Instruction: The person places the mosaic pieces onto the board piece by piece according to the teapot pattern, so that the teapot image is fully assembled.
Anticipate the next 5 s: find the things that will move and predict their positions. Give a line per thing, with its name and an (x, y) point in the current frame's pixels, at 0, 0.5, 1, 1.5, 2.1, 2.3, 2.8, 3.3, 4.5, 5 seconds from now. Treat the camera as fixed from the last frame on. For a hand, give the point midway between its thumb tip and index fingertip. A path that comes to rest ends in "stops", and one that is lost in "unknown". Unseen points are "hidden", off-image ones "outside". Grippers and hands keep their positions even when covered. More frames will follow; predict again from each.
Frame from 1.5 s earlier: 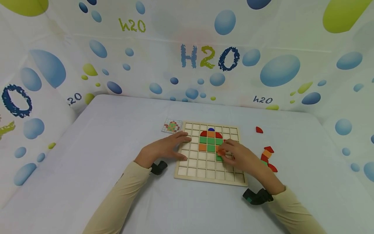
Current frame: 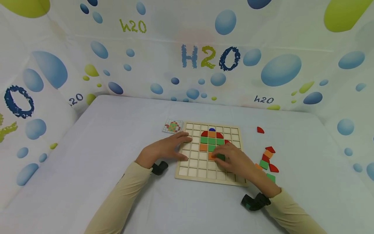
green square tile: (264, 164) (264, 164) (264, 164) (264, 164) (264, 166) (263, 166) (262, 165) (258, 162) (234, 158) (223, 158)
right hand: (209, 159) (222, 158) (238, 158) (253, 162) (256, 168) (256, 169) (253, 167) (250, 165) (227, 162) (217, 162)

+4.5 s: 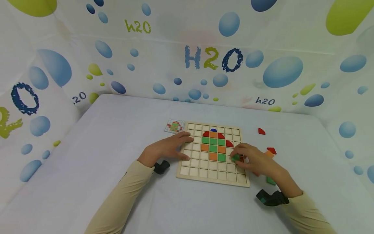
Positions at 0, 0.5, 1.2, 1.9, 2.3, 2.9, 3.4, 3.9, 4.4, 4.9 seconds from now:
green square tile: (236, 158) (224, 158) (213, 157) (207, 156) stops
right hand: (228, 162) (218, 162) (205, 161) (202, 159) (200, 159) (205, 159) (219, 157) (233, 157) (245, 164) (250, 175)

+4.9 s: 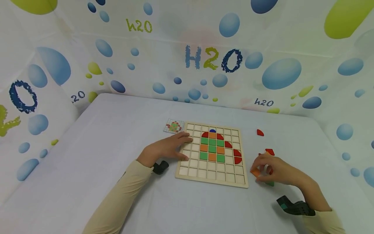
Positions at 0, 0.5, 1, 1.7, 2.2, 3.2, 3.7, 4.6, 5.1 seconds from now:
orange square tile: (256, 173) (254, 172) (251, 168) (238, 169) (226, 168) (221, 166) stops
right hand: (249, 175) (248, 173) (245, 169) (230, 170) (220, 171) (217, 169) (229, 169) (253, 177) (257, 181)

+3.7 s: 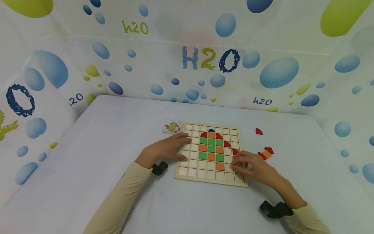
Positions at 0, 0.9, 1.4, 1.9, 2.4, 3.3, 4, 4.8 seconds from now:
green square tile: (268, 182) (268, 182) (268, 178) (265, 176) (260, 175) (242, 169) (230, 169) (214, 166)
right hand: (227, 169) (252, 177) (256, 180) (256, 179) (252, 177) (236, 170) (224, 172) (210, 170)

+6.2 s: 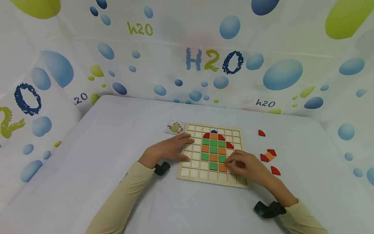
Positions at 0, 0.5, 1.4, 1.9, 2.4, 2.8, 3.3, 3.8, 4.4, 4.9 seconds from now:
orange square tile: (269, 156) (269, 156) (269, 156) (269, 156) (271, 156) (271, 154) (271, 155) (269, 156) (263, 157) (251, 159)
right hand: (222, 166) (233, 164) (254, 160) (262, 160) (260, 159) (262, 157) (262, 157) (261, 158) (255, 158) (245, 161)

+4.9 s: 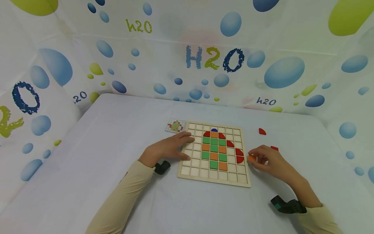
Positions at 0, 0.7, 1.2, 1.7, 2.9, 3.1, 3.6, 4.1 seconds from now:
orange square tile: (251, 159) (234, 162) (221, 165) (211, 167) (205, 164) stops
right hand: (245, 160) (227, 164) (213, 166) (204, 169) (205, 168) (209, 168) (224, 163) (242, 157)

